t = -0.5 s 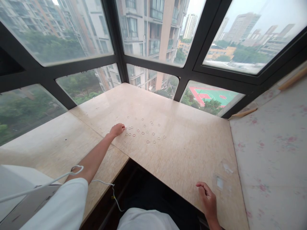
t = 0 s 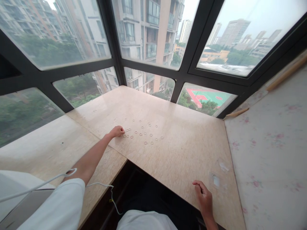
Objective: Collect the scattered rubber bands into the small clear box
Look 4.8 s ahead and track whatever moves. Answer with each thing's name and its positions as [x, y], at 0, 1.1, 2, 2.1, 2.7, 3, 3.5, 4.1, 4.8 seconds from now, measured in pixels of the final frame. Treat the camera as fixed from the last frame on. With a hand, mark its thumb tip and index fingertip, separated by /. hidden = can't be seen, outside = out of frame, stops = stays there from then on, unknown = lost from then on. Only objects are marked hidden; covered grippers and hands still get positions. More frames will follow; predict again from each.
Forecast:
green rubber band: [145, 134] [145, 134] [145, 134] [145, 134] [145, 134] [146, 133] [158, 136] [220, 174] hidden
right hand: [196, 185]/[193, 185] [198, 185]/[193, 183] [194, 177]/[189, 176] [189, 170]/[185, 168] [147, 134]/[146, 131] [147, 135]/[146, 135] [159, 137]/[159, 137] [220, 172]/[220, 175] [192, 174]/[189, 174]

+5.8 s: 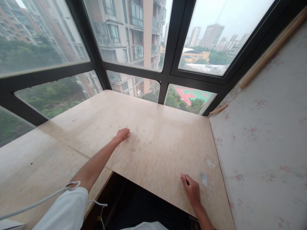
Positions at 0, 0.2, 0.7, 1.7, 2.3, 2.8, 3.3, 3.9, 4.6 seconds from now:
teal rubber band: [130, 133] [129, 135] [165, 143] hidden hidden hidden hidden hidden hidden
dark green rubber band: [137, 128] [137, 128] [137, 128] [137, 128] [137, 128] [137, 128] [137, 129] [148, 138] [206, 172]
left hand: [129, 134]/[129, 135] [129, 136]/[128, 136] [166, 145]/[164, 145] [179, 156]/[180, 156] [166, 166]/[168, 167] [161, 169]/[163, 171] [162, 168]/[164, 170] [162, 168]/[165, 167] [163, 165]/[166, 166]
right hand: [182, 177]/[181, 183] [182, 177]/[182, 183] [184, 175]/[182, 182] [184, 175]/[183, 184] [159, 146]/[158, 148] [139, 132]/[138, 130] [137, 133]/[139, 131] [148, 139]/[148, 139] [207, 172]/[205, 171]

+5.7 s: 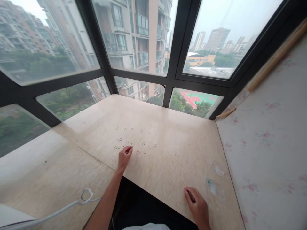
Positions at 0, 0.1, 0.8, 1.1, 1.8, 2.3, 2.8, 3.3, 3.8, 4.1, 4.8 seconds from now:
gray-green rubber band: [117, 129] [117, 129] [117, 129] [117, 129] [118, 130] [119, 130] [120, 130] [129, 133] [172, 153] [204, 171] hidden
left hand: [132, 149]/[133, 147] [127, 148]/[127, 146] [113, 136]/[113, 134] [114, 132]/[116, 128] [117, 130]/[118, 131] [118, 132]/[118, 132] [119, 132]/[119, 133] [128, 133]/[128, 133] [171, 153]/[172, 153] [202, 171]/[204, 173] [185, 170]/[187, 170]

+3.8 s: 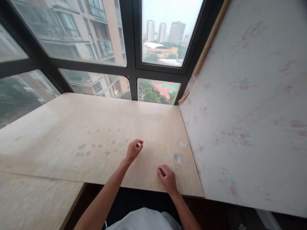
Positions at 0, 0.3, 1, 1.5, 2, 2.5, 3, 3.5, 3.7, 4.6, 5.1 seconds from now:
gray-green rubber band: [143, 143] [171, 150] hidden hidden hidden hidden hidden hidden hidden hidden hidden
dark gray rubber band: [113, 142] [113, 142] [113, 142] [113, 142] [113, 142] [114, 142] [114, 144] [151, 152] [172, 157] hidden hidden
left hand: [142, 144]/[143, 143] [168, 151]/[170, 151] [156, 155]/[158, 154] [150, 162]/[153, 161] [144, 172]/[147, 171] [142, 173]/[142, 176] [143, 172]/[145, 174] [144, 170]/[147, 170] [144, 169]/[147, 170] [145, 169]/[147, 170] [108, 156]/[109, 152]
right hand: [160, 169]/[158, 169] [161, 170]/[158, 169] [161, 169]/[158, 170] [159, 166]/[159, 167] [124, 145]/[124, 143] [115, 143]/[115, 144] [116, 143]/[114, 145] [151, 150]/[153, 150] [173, 156]/[174, 155] [165, 169]/[163, 168] [164, 169]/[163, 168]

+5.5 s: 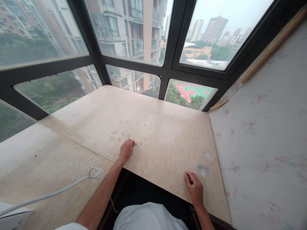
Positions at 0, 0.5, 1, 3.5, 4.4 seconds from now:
purple rubber band: [135, 144] [155, 149] [208, 167] hidden hidden
black rubber band: [129, 135] [129, 135] [129, 135] [135, 135] hidden
left hand: [134, 143]/[135, 145] [153, 149]/[155, 150] [210, 168]/[211, 168] [166, 165]/[167, 168] unknown
right hand: [186, 175]/[185, 174] [187, 175]/[184, 173] [188, 177]/[185, 178] [137, 134]/[135, 136] [219, 173]/[216, 169]

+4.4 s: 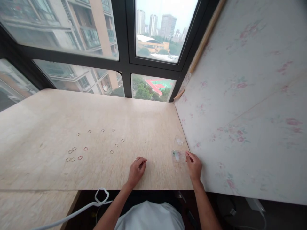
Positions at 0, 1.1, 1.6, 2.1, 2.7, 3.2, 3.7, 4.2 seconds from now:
red rubber band: [80, 158] hidden [80, 161] [86, 161] [138, 155] [172, 151] [179, 153] [179, 153]
right hand: [187, 155]/[186, 152] [169, 169]/[167, 169] [167, 169]/[166, 168] [166, 169]/[165, 167] [166, 167]/[163, 166] [168, 166]/[164, 166] [168, 166]/[164, 166] [163, 163]/[160, 162]

